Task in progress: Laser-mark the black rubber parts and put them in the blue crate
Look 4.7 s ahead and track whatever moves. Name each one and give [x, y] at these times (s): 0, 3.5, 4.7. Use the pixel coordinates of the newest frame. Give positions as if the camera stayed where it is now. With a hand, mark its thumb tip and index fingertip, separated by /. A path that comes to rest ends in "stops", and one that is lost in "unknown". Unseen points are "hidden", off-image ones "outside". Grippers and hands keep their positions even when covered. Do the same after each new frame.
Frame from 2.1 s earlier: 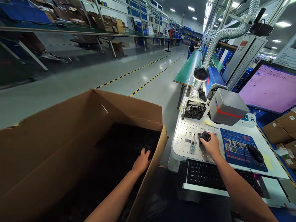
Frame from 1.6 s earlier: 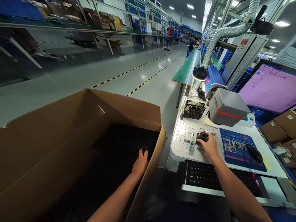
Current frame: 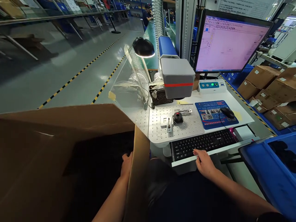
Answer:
black rubber part: [178, 118] [277, 144] hidden
black rubber part: hidden [196, 188] [178, 120]
right hand: [198, 158]/[192, 150] [279, 151]/[277, 143] [176, 123]/[179, 115]

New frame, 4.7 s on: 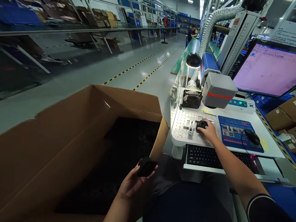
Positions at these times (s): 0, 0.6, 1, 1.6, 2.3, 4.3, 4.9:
black rubber part: [202, 125] [200, 124] [201, 125] [201, 124] [201, 124] outside outside
black rubber part: [146, 167] [147, 167] [148, 167] [151, 164] [151, 165] hidden [215, 175]
left hand: [139, 166]/[146, 161] [141, 166]/[147, 160] [141, 166]/[148, 160] [144, 163]/[151, 159] [145, 164]/[152, 159] unknown
right hand: [199, 127]/[203, 121] [198, 127]/[204, 119] [201, 129]/[205, 123] [215, 146]/[216, 140] [215, 160]/[212, 154] outside unknown

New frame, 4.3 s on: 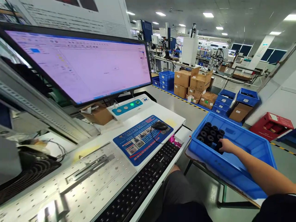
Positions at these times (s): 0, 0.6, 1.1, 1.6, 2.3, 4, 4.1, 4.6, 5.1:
black rubber part: hidden outside outside outside [54, 217] [57, 213] stops

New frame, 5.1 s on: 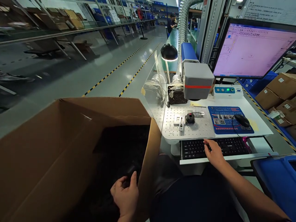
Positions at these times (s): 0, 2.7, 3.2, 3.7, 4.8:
black rubber part: [190, 118] [290, 173] hidden hidden hidden
black rubber part: [130, 175] hidden [245, 182] [230, 186] [188, 119]
right hand: [206, 146]/[203, 141] [289, 181]/[291, 174] outside/[287, 168] [237, 205]/[218, 179] [185, 120]/[191, 112]

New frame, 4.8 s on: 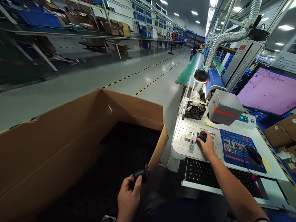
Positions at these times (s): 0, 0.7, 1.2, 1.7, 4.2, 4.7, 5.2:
black rubber part: [202, 137] [203, 137] [204, 137] [204, 137] outside outside hidden
black rubber part: [141, 175] [141, 174] [143, 174] [143, 176] hidden hidden [225, 207]
right hand: [199, 138]/[206, 131] [203, 142]/[208, 136] [216, 159]/[216, 153] [214, 189]/[209, 180] outside outside outside/[255, 213]

